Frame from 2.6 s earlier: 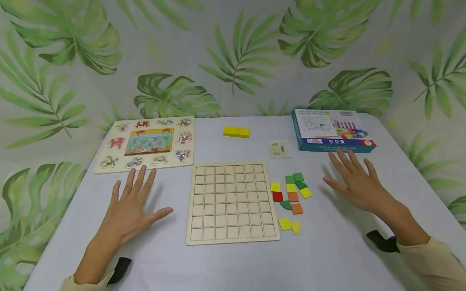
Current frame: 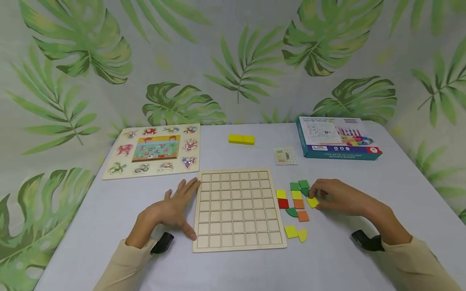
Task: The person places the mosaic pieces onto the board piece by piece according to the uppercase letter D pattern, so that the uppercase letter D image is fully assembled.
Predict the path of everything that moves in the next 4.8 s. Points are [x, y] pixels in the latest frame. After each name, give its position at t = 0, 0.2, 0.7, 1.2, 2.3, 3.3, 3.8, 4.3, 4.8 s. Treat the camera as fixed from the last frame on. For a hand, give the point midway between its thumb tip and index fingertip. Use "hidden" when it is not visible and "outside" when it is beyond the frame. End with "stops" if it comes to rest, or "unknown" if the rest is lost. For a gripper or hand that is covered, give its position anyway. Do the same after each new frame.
yellow square tile: [313, 202] [313, 202] [307, 197] [295, 193] [240, 184] [235, 184] stops
right hand: [313, 203] [312, 204] [307, 199] [296, 195] [241, 186] [236, 186] [238, 187] [240, 184] [259, 185]

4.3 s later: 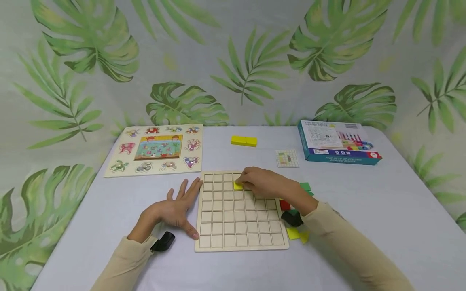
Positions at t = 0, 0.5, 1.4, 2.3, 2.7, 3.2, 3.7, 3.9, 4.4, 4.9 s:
green square tile: [305, 186] [305, 186] [305, 186] [305, 186] [306, 187] [308, 183] [295, 175] [287, 174] [267, 177] [250, 178]
right hand: [243, 185] [262, 186] [296, 183] [307, 186] [307, 187] [310, 182] [296, 174] [289, 173] [270, 174] [254, 175]

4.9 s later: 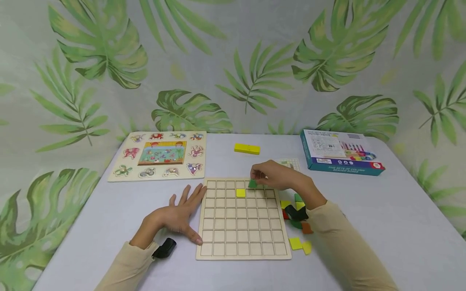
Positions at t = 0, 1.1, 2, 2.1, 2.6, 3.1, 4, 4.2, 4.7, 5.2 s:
green square tile: [253, 184] [230, 192] stops
green square tile: [298, 198] [298, 198] [298, 198] [298, 198] [298, 198] [298, 198] [299, 198] [299, 197] [298, 197] [282, 190]
right hand: [257, 182] [235, 190] [241, 193] [245, 194] [273, 194] [296, 193] [299, 197] [299, 198] [300, 197] [283, 186]

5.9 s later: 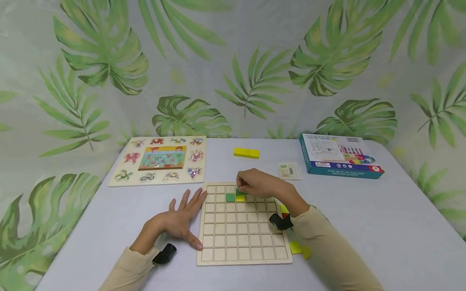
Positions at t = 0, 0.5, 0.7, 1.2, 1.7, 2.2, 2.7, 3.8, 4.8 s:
green square tile: [240, 192] [226, 193] [224, 192] [220, 195] stops
yellow square tile: [300, 210] [300, 210] [300, 210] [300, 210] [300, 210] [300, 210] [300, 210] [300, 210] [287, 202]
right hand: [243, 189] [230, 189] [226, 189] [222, 192] [224, 197] [226, 201] [248, 207] [298, 205] [289, 201]

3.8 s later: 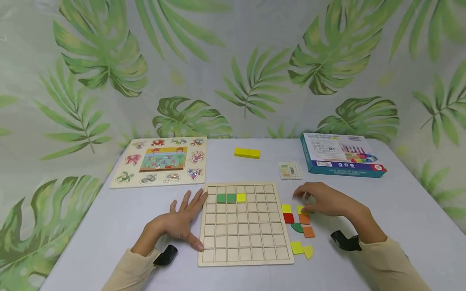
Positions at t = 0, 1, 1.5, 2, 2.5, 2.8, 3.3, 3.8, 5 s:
yellow square tile: [300, 209] [288, 202] [244, 202] [221, 204] [221, 206] [221, 208] [220, 208] [222, 205] [222, 205]
right hand: [299, 205] [290, 202] [247, 199] [225, 201] [223, 202] [225, 204] [226, 208] [260, 208] [291, 206]

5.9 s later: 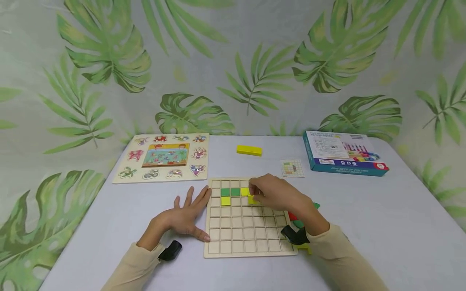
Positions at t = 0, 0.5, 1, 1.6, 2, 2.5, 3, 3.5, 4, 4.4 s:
yellow square tile: [253, 200] [228, 210] stops
yellow square tile: [301, 246] [301, 246] [301, 246] [301, 246] [301, 246] [301, 246] [301, 246] [302, 242] [302, 234] [283, 225]
right hand: [255, 197] [235, 204] [231, 209] [237, 214] [266, 214] [300, 230] [300, 242] [300, 244] [300, 236] [282, 227]

